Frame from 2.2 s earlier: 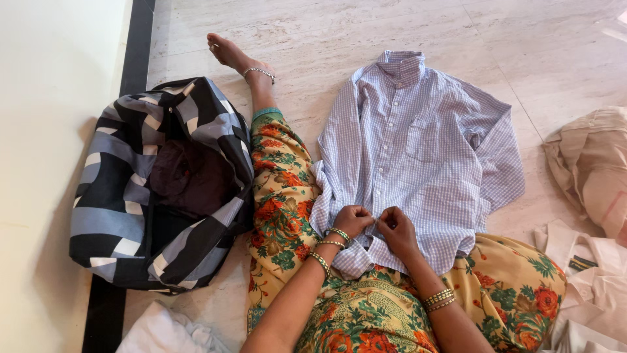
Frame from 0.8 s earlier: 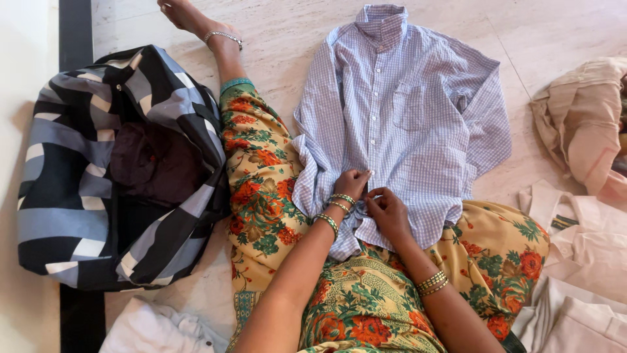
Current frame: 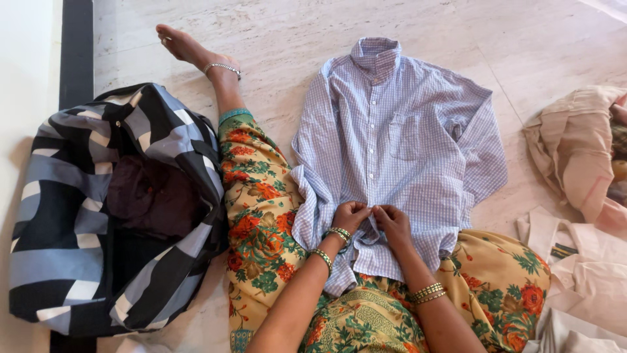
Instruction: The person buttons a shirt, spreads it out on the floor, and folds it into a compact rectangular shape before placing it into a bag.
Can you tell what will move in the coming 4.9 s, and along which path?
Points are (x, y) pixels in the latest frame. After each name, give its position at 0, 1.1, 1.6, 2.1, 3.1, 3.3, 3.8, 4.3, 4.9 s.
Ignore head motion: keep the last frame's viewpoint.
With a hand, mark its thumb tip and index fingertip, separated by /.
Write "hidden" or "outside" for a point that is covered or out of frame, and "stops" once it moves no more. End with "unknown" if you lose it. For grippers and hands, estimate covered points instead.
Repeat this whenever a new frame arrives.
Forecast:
light blue checked shirt: (394, 159) (395, 160) (392, 164) (392, 167) (397, 174) (396, 175) (397, 179) stops
left hand: (370, 210)/(368, 210) (364, 201)/(364, 199) (367, 188)/(364, 185) (373, 209)/(367, 210) (368, 208)/(365, 206) (367, 206)/(366, 205) (379, 220)/(375, 214) (372, 205)/(369, 210) (374, 211)/(373, 211)
right hand: (377, 207)/(373, 210) (375, 207)/(375, 207) (371, 216)/(379, 210) (376, 196)/(376, 194) (376, 214)/(372, 208) (374, 217)/(369, 208) (382, 209)/(379, 211) (370, 224)/(373, 222) (379, 213)/(383, 209)

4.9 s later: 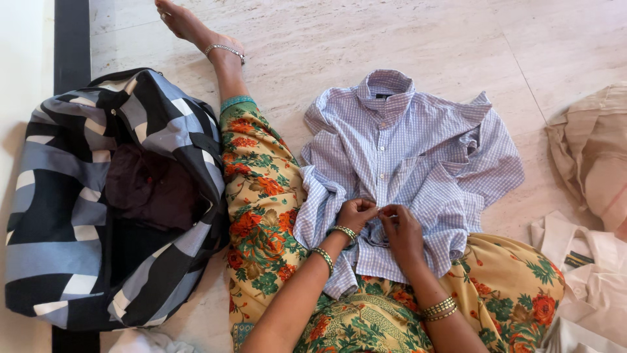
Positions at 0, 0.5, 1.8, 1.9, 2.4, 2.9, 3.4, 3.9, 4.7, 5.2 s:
light blue checked shirt: (402, 180) (400, 181) (402, 181) (401, 186) (397, 188) stops
left hand: (377, 209)/(376, 208) (378, 212)/(375, 211) (382, 219)/(380, 211) (390, 235)/(389, 227) (374, 203)/(372, 205) (378, 210)/(376, 211) (372, 208)/(370, 205) (382, 216)/(380, 215) (379, 211)/(373, 210) (376, 210)/(373, 207)
right hand: (383, 215)/(386, 211) (384, 212)/(382, 210) (392, 206)/(394, 200) (388, 209)/(392, 201) (374, 223)/(378, 218) (382, 214)/(384, 209) (379, 219)/(376, 209) (387, 209)/(382, 214) (384, 209)/(386, 205) (381, 213)/(385, 211)

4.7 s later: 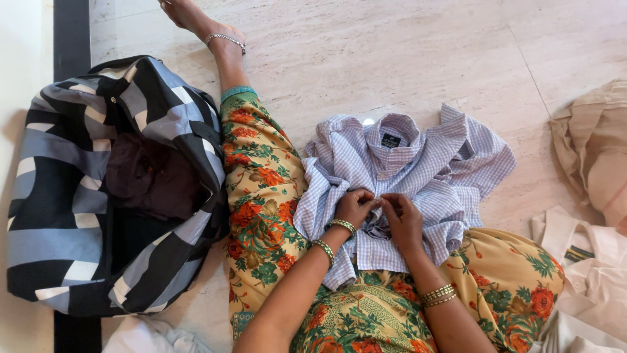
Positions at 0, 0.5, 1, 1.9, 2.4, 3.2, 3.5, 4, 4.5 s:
light blue checked shirt: (398, 186) (399, 184) (400, 184) (396, 185) (396, 188) (395, 195) (393, 188) (390, 190) (393, 212)
left hand: (380, 203)/(373, 202) (376, 202)/(373, 199) (374, 201)/(373, 200) (373, 201)/(373, 200) (371, 206)/(370, 203) (354, 130)/(352, 114) (347, 138)/(338, 115) (334, 135)/(330, 125) (283, 175)/(290, 162)
right hand: (384, 201)/(386, 197) (381, 205)/(385, 203) (381, 206)/(382, 195) (382, 203)/(378, 199) (377, 208)/(379, 204) (444, 163)/(448, 152) (429, 140)/(435, 123) (425, 152)/(434, 131) (503, 243)/(507, 218)

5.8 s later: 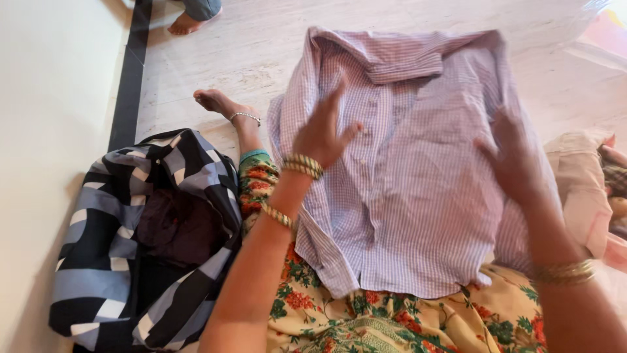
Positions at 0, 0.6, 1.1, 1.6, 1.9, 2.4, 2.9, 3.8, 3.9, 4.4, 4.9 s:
light blue checked shirt: (411, 162) (385, 137) (382, 138) (409, 212) (403, 228) (396, 222) stops
left hand: (361, 126)/(340, 80) (342, 216)/(342, 198) (329, 199)/(333, 193) (352, 302)/(357, 294) (391, 268)/(385, 269) (359, 282)/(356, 277) (360, 273)/(359, 272) (368, 277)/(371, 265) stops
right hand: (481, 148)/(499, 120) (440, 193)/(453, 186) (441, 193)/(448, 192) (516, 323)/(535, 310) (442, 272)/(446, 260) (360, 291)/(371, 281) (362, 286)/(373, 274) (379, 283)/(386, 260) (376, 282)/(383, 261) (374, 284)/(379, 264) (369, 286)/(372, 275)

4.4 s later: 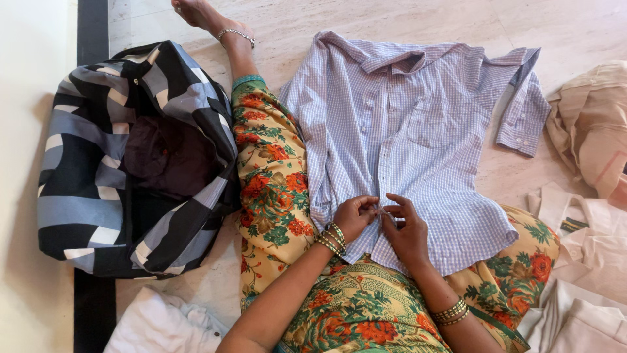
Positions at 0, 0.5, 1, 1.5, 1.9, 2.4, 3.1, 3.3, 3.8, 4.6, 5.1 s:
left hand: (376, 213)/(377, 202) (373, 211)/(376, 205) (369, 212)/(370, 208) (368, 215)/(363, 209) (387, 172)/(387, 170) (360, 184)/(360, 181) (365, 189)/(366, 186) (365, 192)/(365, 187) (365, 193)/(363, 192) (378, 189)/(381, 186) (374, 189)/(377, 184)
right hand: (383, 216)/(389, 197) (378, 217)/(382, 207) (372, 222)/(377, 213) (388, 195)/(393, 191) (368, 188)/(385, 176) (376, 188)/(384, 189) (368, 202)/(384, 190) (376, 199)/(381, 193) (373, 198)/(375, 190) (388, 188)/(404, 174) (387, 194)/(394, 169)

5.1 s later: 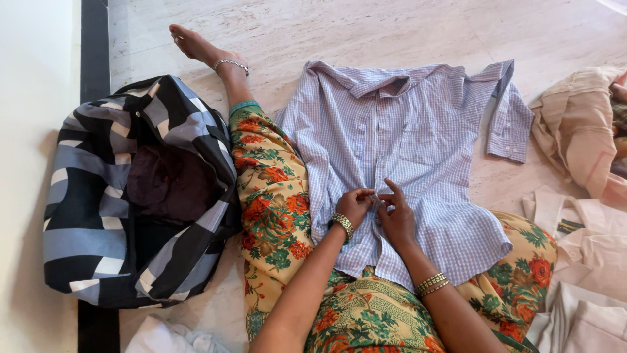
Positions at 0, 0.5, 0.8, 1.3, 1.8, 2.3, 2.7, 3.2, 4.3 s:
right hand: (382, 204)/(387, 180) (377, 207)/(384, 183) (377, 202)/(380, 195) (373, 205)/(378, 193) (373, 206)/(379, 199) (375, 208)/(380, 200) (380, 210)/(379, 205) (378, 198)/(392, 184) (377, 203)/(389, 191)

